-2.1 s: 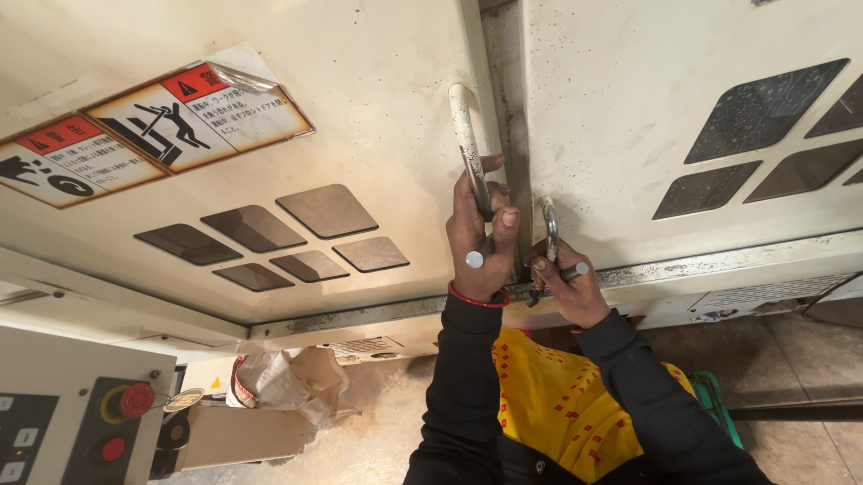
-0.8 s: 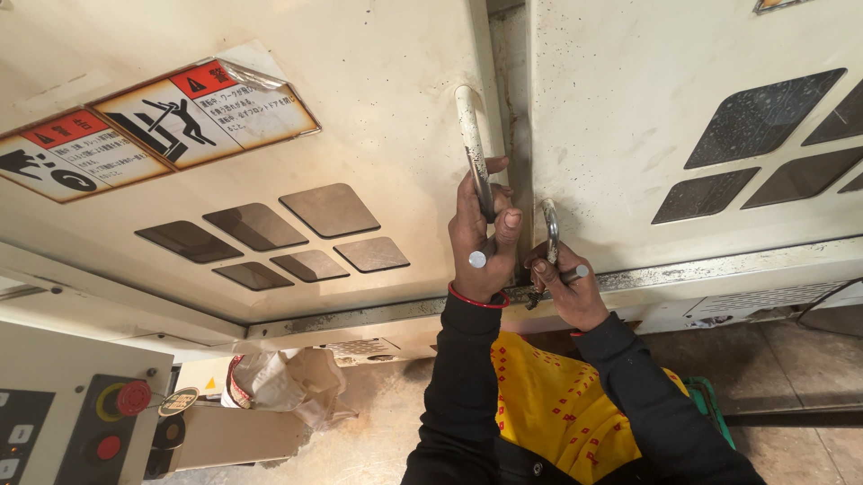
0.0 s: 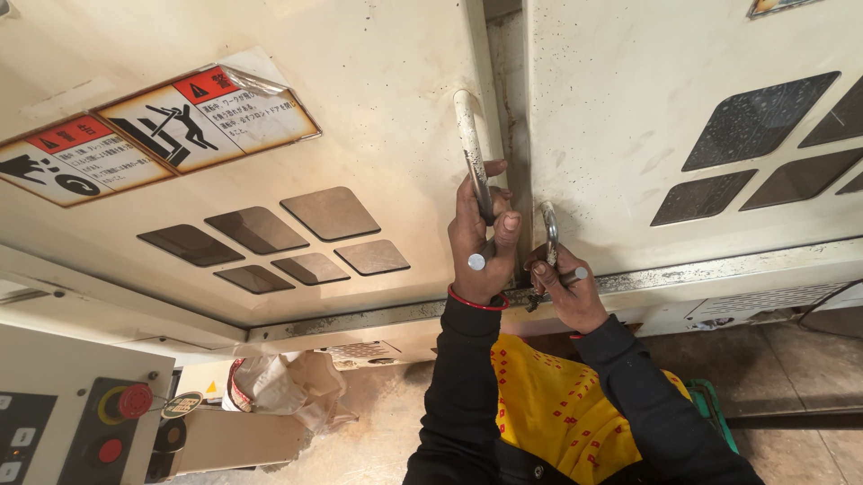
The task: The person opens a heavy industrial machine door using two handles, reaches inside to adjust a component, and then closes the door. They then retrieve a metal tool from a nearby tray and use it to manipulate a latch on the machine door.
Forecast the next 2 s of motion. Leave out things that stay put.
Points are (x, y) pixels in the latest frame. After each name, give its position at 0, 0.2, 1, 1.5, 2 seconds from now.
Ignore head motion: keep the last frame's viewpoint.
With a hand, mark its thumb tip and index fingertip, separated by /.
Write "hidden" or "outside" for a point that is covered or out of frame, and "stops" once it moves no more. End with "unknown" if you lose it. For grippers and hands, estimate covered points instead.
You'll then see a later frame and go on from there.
cream sliding door with warning labels: (299, 171) (300, 173) (166, 232) (126, 245) (84, 259)
cream sliding door with dark windows: (694, 148) (698, 150) (710, 159) (824, 203) hidden
steel rod blank: (476, 261) (477, 264) (319, 327) (185, 304) (195, 314)
steel rod blank: (573, 276) (574, 278) (628, 300) (830, 248) hidden
left hand: (517, 210)/(494, 161) (521, 212)/(495, 165) (341, 286)/(342, 258) (156, 269)/(181, 262) (172, 283)/(152, 276)
right hand: (537, 263)/(529, 264) (539, 266)/(530, 267) (600, 290)/(593, 296) (849, 214)/(834, 224) (761, 262)/(762, 253)

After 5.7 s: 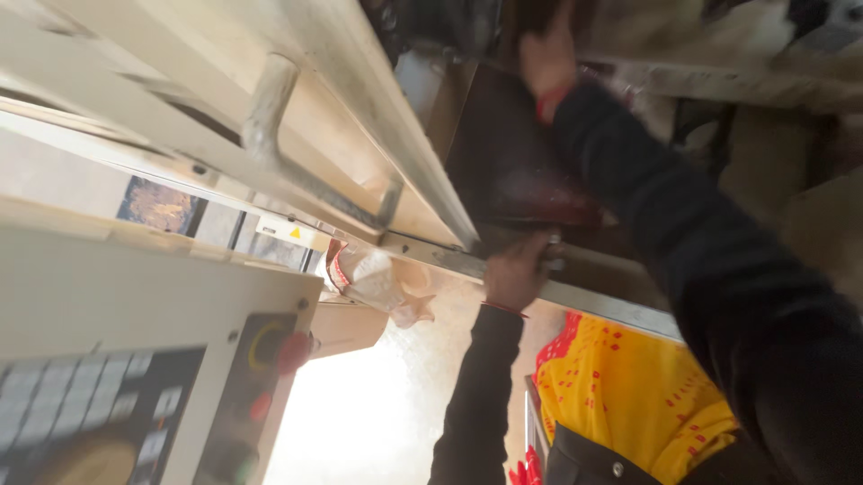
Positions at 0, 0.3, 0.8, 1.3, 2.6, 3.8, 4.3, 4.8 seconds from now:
machined steel pin: (552, 248) (525, 244) outside outside outside outside outside outside
left hand: (549, 257)/(553, 232) (542, 234)/(546, 226) outside outside outside outside outside outside
right hand: (530, 14)/outside (586, 243)/(583, 211) outside outside outside unknown

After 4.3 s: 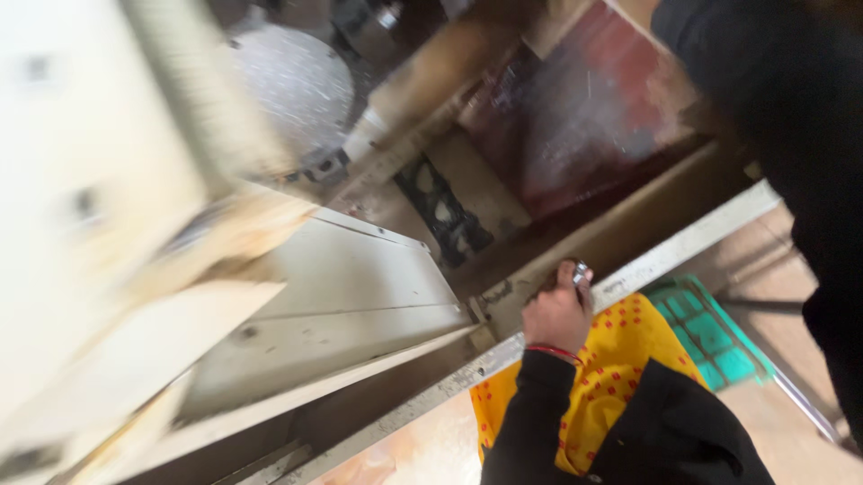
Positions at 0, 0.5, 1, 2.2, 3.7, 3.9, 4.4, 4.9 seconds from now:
cream sliding door with dark windows: hidden hidden hidden hidden (470, 273) (473, 267) (446, 261) (453, 237)
machined steel pin: (577, 276) (578, 269) (580, 274) (584, 253) outside outside outside outside
machined steel pin: (583, 269) (582, 262) (584, 267) (589, 245) hidden hidden hidden hidden
left hand: (588, 278)/(573, 265) (583, 273)/(570, 261) (587, 277)/(573, 264) (590, 256)/(579, 248) outside outside outside outside

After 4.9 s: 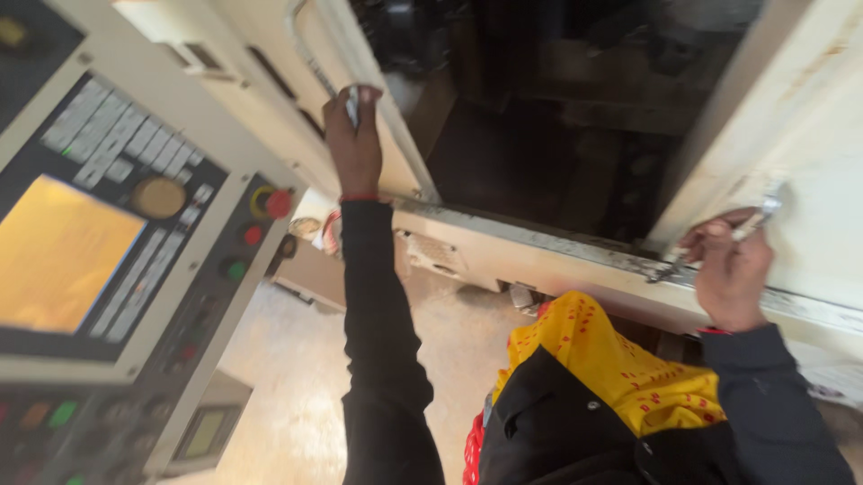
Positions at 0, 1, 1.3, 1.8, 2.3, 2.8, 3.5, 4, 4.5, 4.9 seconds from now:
cream sliding door with warning labels: (317, 81) (581, 69) (718, 64) outside stops
cream sliding door with dark windows: (789, 175) outside outside stops
machined steel pin: (352, 106) (659, 207) (672, 232) (679, 353) outside outside outside outside outside outside
machined steel pin: hidden (636, 218) (653, 239) (683, 354) (741, 313) (762, 298) (754, 294) (752, 293) (751, 291) (758, 292)
left hand: (367, 92)/(376, 93) (682, 215)/(692, 204) (702, 247)/(711, 239) (716, 357)/(720, 358) (763, 335)/(770, 344) (779, 311)/(781, 316) (770, 307)/(776, 314) stops
right hand: (719, 225)/(713, 231) (715, 281)/(727, 262) (748, 365)/(744, 355) (651, 378)/(653, 356) outside outside outside outside outside outside

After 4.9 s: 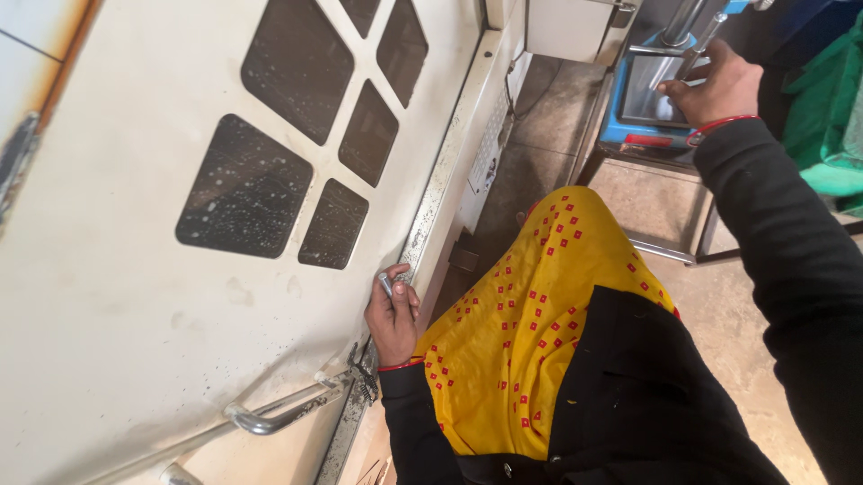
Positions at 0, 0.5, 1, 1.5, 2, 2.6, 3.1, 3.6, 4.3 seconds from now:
machined steel pin: (699, 51) (573, 185) (522, 290) (383, 290) (388, 299) (389, 303) (387, 302) (384, 302) (515, 291)
machined steel pin: (387, 284) (433, 301) (503, 293) (684, 79) (696, 78) (702, 62) (695, 54) (718, 73) (539, 257)
left hand: (399, 279)/(407, 267) (421, 279)/(437, 277) (512, 283)/(525, 266) (395, 273)/(398, 259) (398, 281)/(403, 269) (399, 284)/(404, 272) (397, 284)/(403, 272) (394, 284)/(400, 272) (473, 251)/(503, 235)
right hand: (658, 82)/(685, 63) (572, 219)/(561, 215) (526, 319)/(514, 303) (669, 99)/(666, 88) (673, 102)/(679, 95) (669, 86)/(684, 80) (667, 71)/(681, 65) (686, 89)/(690, 93) (545, 279)/(538, 282)

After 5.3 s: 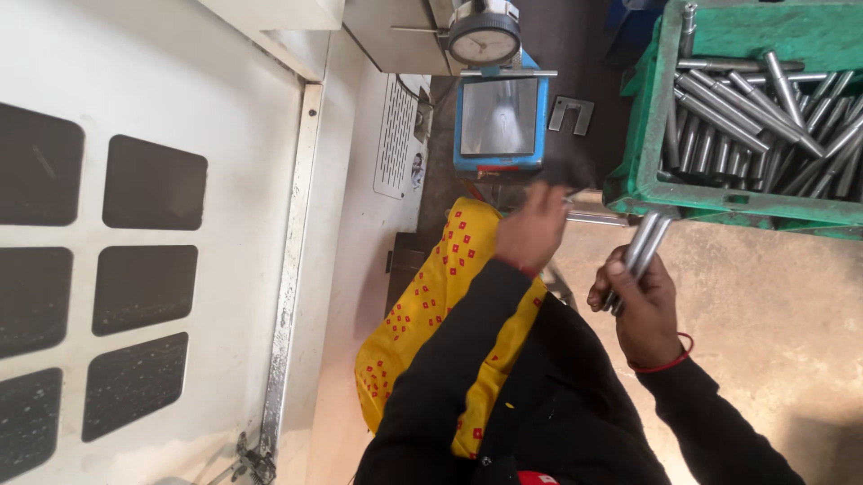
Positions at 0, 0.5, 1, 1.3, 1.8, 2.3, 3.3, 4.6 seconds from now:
machined steel pin: (631, 256) (523, 318) (432, 358) (424, 376) (421, 384) (420, 392) (408, 402) (416, 395)
machined steel pin: (647, 256) (542, 320) (451, 343) (448, 360) (436, 355) (438, 361) (415, 389) (430, 375)
flat metal snap gauge: (560, 175) (472, 334) (421, 376) (409, 392) (405, 403) (391, 417) (400, 415) (399, 408)
left hand: (563, 206)/(562, 193) (444, 318)/(478, 305) (413, 345)/(430, 338) (399, 360)/(420, 354) (394, 367)/(416, 362) (383, 381)/(409, 374) (389, 374)/(410, 369) (388, 377)/(416, 369)
right hand: (614, 264)/(612, 263) (505, 324)/(502, 314) (456, 368)/(444, 347) (446, 384)/(441, 367) (439, 383)/(436, 383) (441, 391)/(442, 384) (424, 414)/(416, 388) (435, 404)/(428, 380)

